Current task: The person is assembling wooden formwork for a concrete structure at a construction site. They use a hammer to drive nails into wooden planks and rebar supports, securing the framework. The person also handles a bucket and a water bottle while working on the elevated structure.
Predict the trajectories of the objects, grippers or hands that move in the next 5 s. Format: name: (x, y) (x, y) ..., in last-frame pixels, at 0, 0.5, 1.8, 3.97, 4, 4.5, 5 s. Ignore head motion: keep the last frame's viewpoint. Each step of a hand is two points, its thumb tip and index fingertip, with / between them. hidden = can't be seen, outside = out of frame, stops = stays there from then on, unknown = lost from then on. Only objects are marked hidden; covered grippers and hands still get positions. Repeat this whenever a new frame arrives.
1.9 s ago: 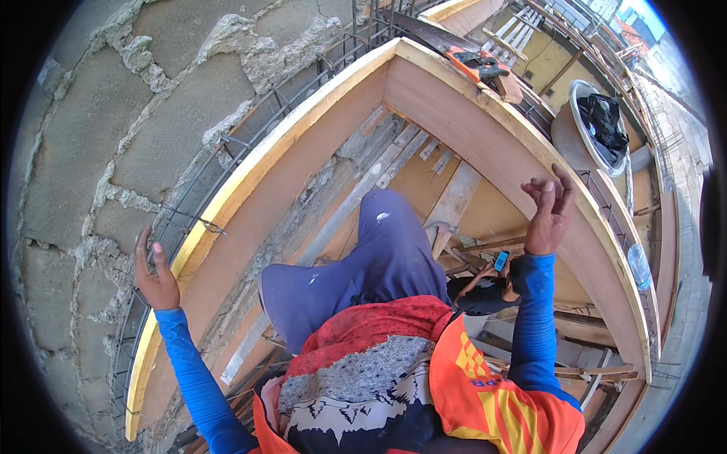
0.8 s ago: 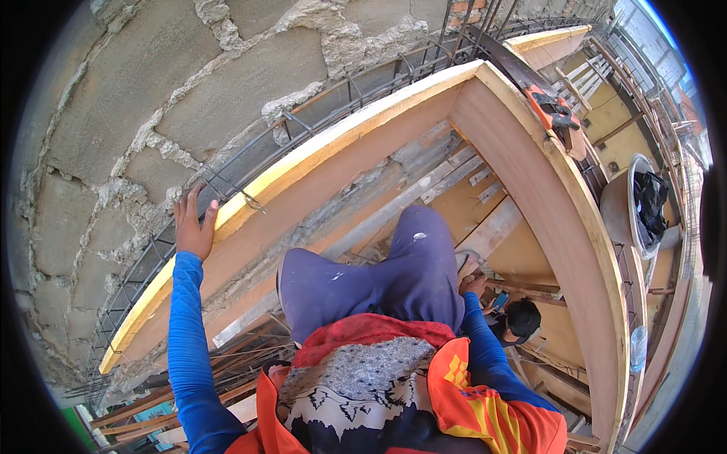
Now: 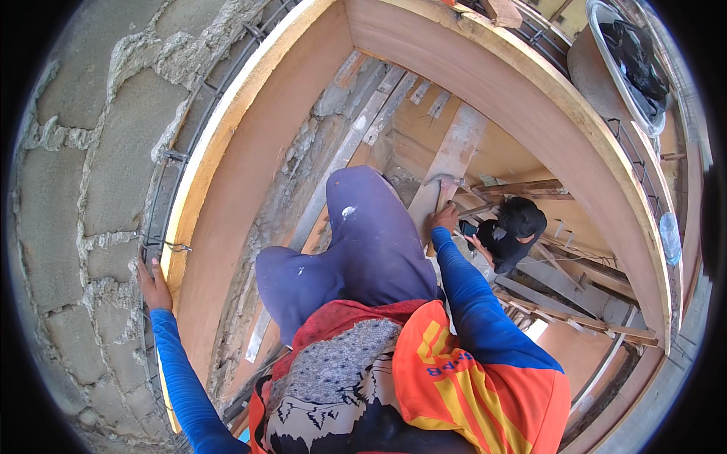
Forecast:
claw hammer with wooden handle: (444, 197) (455, 176) hidden hidden hidden (660, 64) (668, 87)
white bucket with black plastic bag: (618, 68) (618, 68) (618, 68) (618, 68) (618, 68) (618, 71) outside
left hand: (154, 260)/(140, 249) (155, 261)/(141, 252) (177, 265)/(158, 250) (420, 41)/(409, 41) (480, 29)/(467, 32) (572, 43)/(564, 46) outside
right hand: (434, 214)/(450, 203) (443, 196)/(459, 186) (613, 86)/(629, 79) (623, 121)/(600, 148) (623, 120)/(600, 150) unknown

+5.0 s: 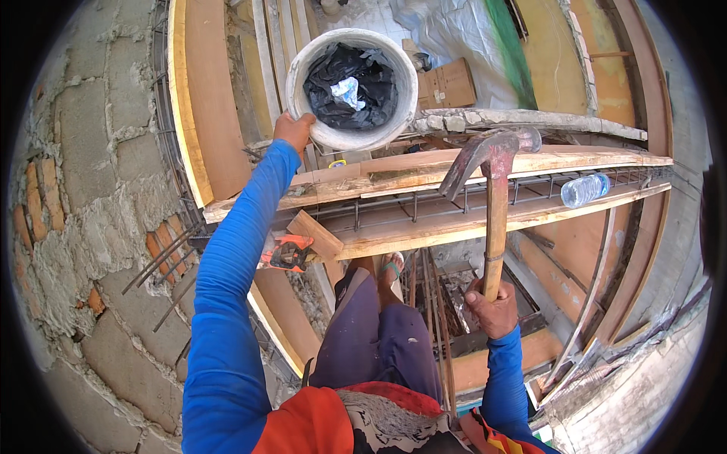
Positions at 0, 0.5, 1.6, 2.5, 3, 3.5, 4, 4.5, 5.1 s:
claw hammer with wooden handle: (496, 210) (484, 248) (477, 216) (446, 240) (444, 238) (449, 243) (447, 251) (446, 253) (437, 217)
white bucket with black plastic bag: (351, 90) (307, 120) (298, 133) stops
left hand: (313, 116)/(309, 114) (279, 131)/(274, 128) (294, 114)/(284, 101) (292, 131)/(288, 124) (293, 128)/(286, 129) (290, 132)/(284, 123) (302, 128)/(294, 123) (301, 123)/(295, 122) (273, 90)/(271, 90)
right hand: (465, 294)/(472, 301) (459, 292)/(460, 306) (445, 252)/(448, 269) (432, 270)/(438, 277) (430, 262)/(436, 261) (432, 264)/(436, 263) (429, 266)/(434, 266) (428, 265)/(434, 264) (430, 255)/(434, 254)

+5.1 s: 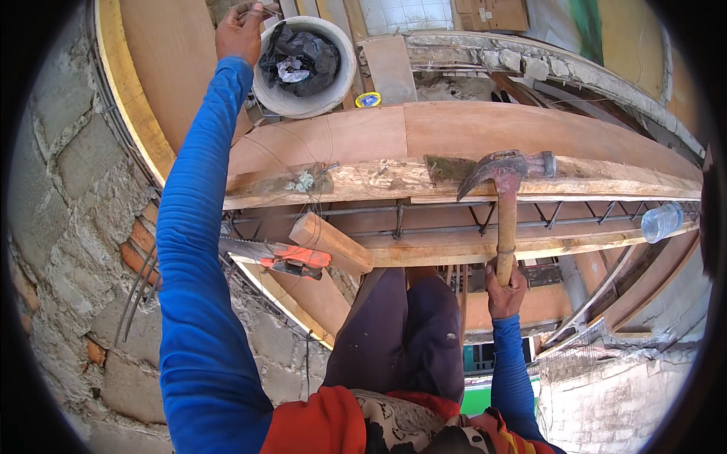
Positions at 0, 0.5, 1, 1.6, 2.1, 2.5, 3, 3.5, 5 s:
claw hammer with wooden handle: (507, 213) (514, 234) (557, 273) (544, 296) (543, 299) (541, 303) (544, 313) (523, 333) (602, 283)
short wooden block: (332, 243) (332, 243) (315, 207) (317, 214) (344, 231) (346, 220) (520, 233) (607, 202) (619, 199)
small bunch of nails: (261, 11) (297, 290) hidden hidden hidden hidden hidden hidden hidden
left hand: (257, 6)/(256, 5) (287, 287)/(304, 284) (354, 213)/(334, 224) (351, 224)/(342, 236) (361, 235)/(358, 237) (366, 229)/(358, 238) (501, 266)/(519, 224) (617, 193)/(630, 200) (621, 200)/(636, 206)
right hand: (487, 267)/(492, 264) (489, 306)/(489, 297) (513, 315)/(505, 308) (510, 321)/(502, 317) (508, 324)/(499, 320) (505, 323)/(497, 322) (517, 327)/(507, 327) (502, 340)/(491, 342) (605, 285)/(603, 267)

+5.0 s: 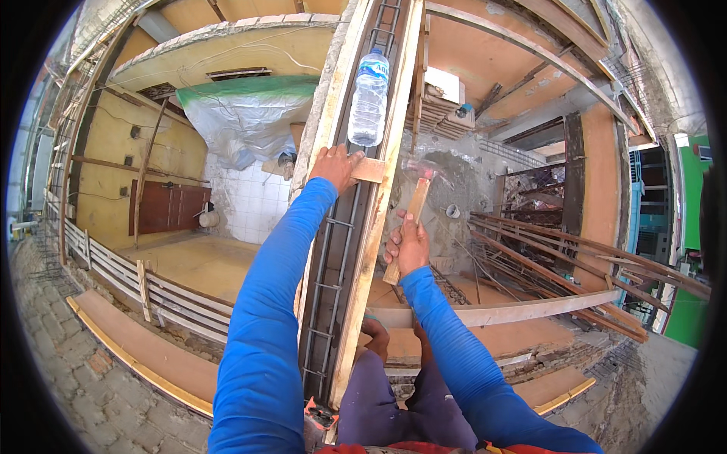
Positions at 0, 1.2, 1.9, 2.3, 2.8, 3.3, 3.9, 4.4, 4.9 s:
claw hammer with wooden handle: (415, 211) (395, 189) (366, 171) (393, 196) (399, 196) (416, 226) (446, 336) (480, 329) (490, 320)
left hand: (352, 179)/(359, 152) (352, 183)/(351, 145) (346, 203)/(345, 175) (341, 192)/(351, 163) (342, 193)/(352, 164) (356, 258)/(346, 247) (417, 367)/(402, 347) (374, 404)/(374, 398) (370, 412)/(372, 405)
right hand: (410, 212)/(398, 212) (394, 216)/(399, 210) (370, 193)/(379, 184) (392, 219)/(398, 211) (397, 223)/(405, 218) (414, 221)/(401, 225) (435, 357)/(443, 355) (481, 345)/(484, 346) (485, 342)/(490, 336)

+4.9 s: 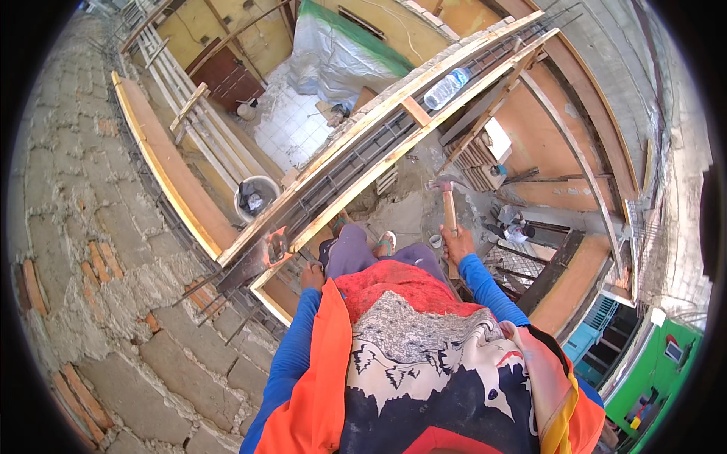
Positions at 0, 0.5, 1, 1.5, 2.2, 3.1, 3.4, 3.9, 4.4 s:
claw hammer with wooden handle: (450, 216) (401, 195) (407, 185) (421, 196) (427, 193) (436, 220) (426, 219) (433, 192) (438, 176)
small bunch of nails: hidden hidden (379, 198) (389, 206) (395, 192) (422, 137) (425, 132) (431, 126) (436, 120)
left hand: (317, 265)/(319, 264) (372, 211)/(374, 202) (383, 203)/(388, 193) (379, 210)/(385, 206) (397, 190)/(399, 191) (427, 141)/(424, 136) (435, 115)/(431, 111) (441, 118)/(438, 114) (437, 126)/(435, 122)
right hand: (441, 227)/(443, 232) (389, 214)/(389, 210) (391, 204)/(395, 202) (402, 204)/(405, 204) (409, 194)/(411, 194) (422, 221)/(420, 221) (418, 224)/(415, 225) (427, 195)/(421, 194) (430, 179)/(428, 184)

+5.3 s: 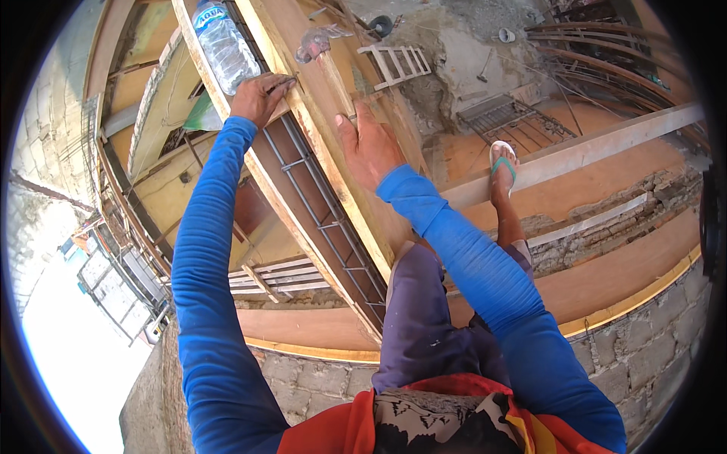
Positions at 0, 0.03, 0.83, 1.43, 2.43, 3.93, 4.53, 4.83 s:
claw hammer with wooden handle: (336, 89) (341, 78) (336, 91) (369, 56) (463, 40) (439, 142) (331, 156) (272, 147)
small bunch of nails: (281, 83) (283, 79) hidden hidden hidden (245, 121) (241, 169) (240, 139)
left hand: (287, 82)/(288, 76) (287, 82)/(289, 76) (272, 78)/(270, 73) unknown
right hand: (343, 119)/(355, 111) (341, 120)/(354, 112) (338, 121)/(354, 115) (350, 97)/(367, 86) (361, 88)/(371, 74) (433, 173)/(433, 174) (345, 193)/(357, 188) (295, 185)/(307, 170)

